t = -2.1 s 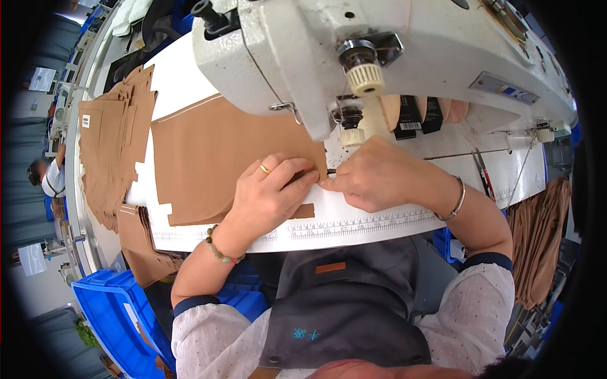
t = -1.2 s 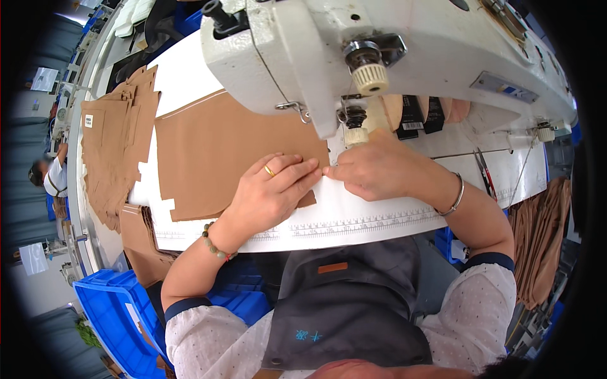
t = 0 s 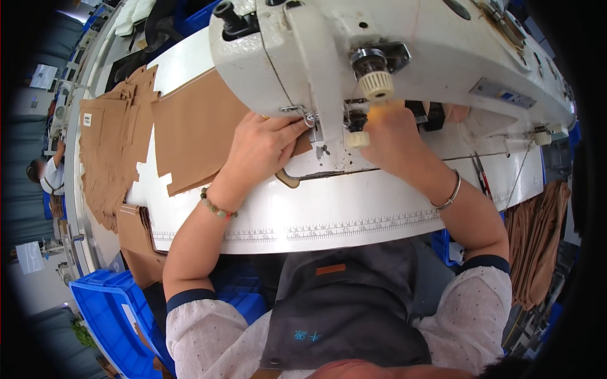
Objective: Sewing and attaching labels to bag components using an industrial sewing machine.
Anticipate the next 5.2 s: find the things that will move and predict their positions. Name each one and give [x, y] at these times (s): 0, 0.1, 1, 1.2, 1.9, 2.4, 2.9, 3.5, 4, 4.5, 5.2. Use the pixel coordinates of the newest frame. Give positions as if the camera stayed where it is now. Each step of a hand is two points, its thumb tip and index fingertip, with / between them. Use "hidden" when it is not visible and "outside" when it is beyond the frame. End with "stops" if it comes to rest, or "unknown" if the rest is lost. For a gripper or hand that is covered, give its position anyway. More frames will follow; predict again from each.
brown fabric bag panel: [226, 126] [227, 125] [246, 184] [243, 184] [261, 184] [262, 189] [269, 181] [271, 195] stops
left hand: [292, 136]/[304, 126] [293, 135]/[304, 126] [275, 170]/[269, 142] [291, 170]/[301, 150] [309, 159]/[315, 137] [309, 165]/[316, 138] [329, 272]/[325, 241] [311, 278]/[319, 276] [319, 288]/[326, 284] [320, 290]/[330, 287] [321, 289]/[324, 287]
right hand: [358, 127]/[354, 124] [358, 132]/[355, 128] [326, 186]/[316, 176] [327, 186]/[319, 177] [340, 178]/[338, 172] [348, 189]/[338, 177] [332, 246]/[329, 239] [335, 282]/[331, 286] [341, 286]/[333, 290] [342, 290]/[338, 294] [342, 292]/[341, 287]

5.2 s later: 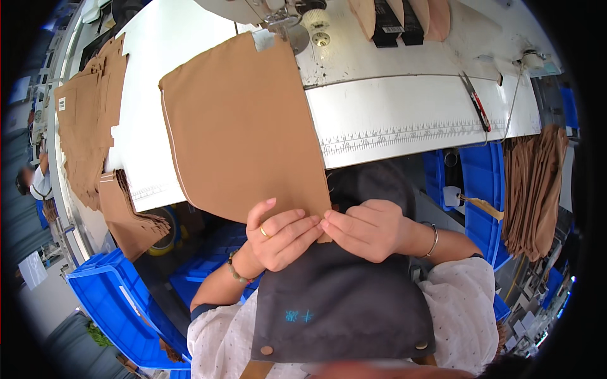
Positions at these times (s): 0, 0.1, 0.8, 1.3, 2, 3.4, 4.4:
brown fabric bag panel: [245, 131] [247, 131] [243, 139] [240, 118] [233, 99] [217, 49] [212, 30]
left hand: [312, 230]/[314, 226] [258, 223]/[250, 221] [197, 208]/[196, 209] [190, 178]/[187, 183] [181, 135]/[177, 139] [269, 91]/[282, 71] [260, 61]/[276, 44]
right hand: [335, 229]/[333, 221] [338, 227]/[334, 221] [340, 229]/[337, 222] [338, 196]/[329, 191] [320, 151]/[326, 146] [316, 84]/[320, 78] [302, 71]/[336, 73]

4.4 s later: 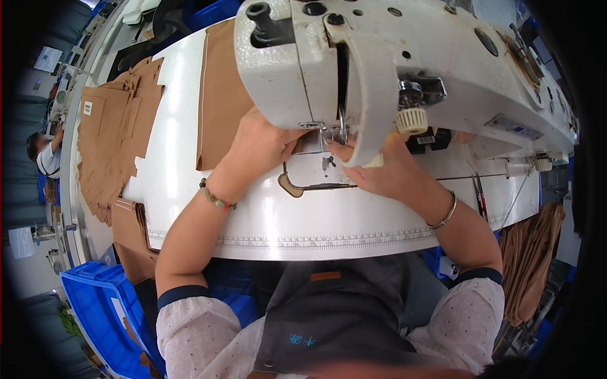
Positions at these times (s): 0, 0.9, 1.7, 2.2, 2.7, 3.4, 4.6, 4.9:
brown fabric bag panel: [254, 95] [229, 195] [247, 192] [249, 186] [247, 182] [243, 181] [246, 180] [246, 162]
left hand: [295, 137]/[313, 124] [279, 159]/[267, 142] [324, 146]/[305, 145] [310, 137]/[308, 124] [311, 133]/[312, 113] [320, 239]/[320, 221] [315, 213]/[319, 183] [314, 188]/[315, 155]
right hand: [333, 158]/[363, 162] [322, 233]/[308, 208] [333, 206]/[335, 201] [340, 195]/[329, 187] [337, 193]/[335, 186] [337, 251]/[334, 243] [342, 252]/[340, 244] [341, 228]/[343, 222]

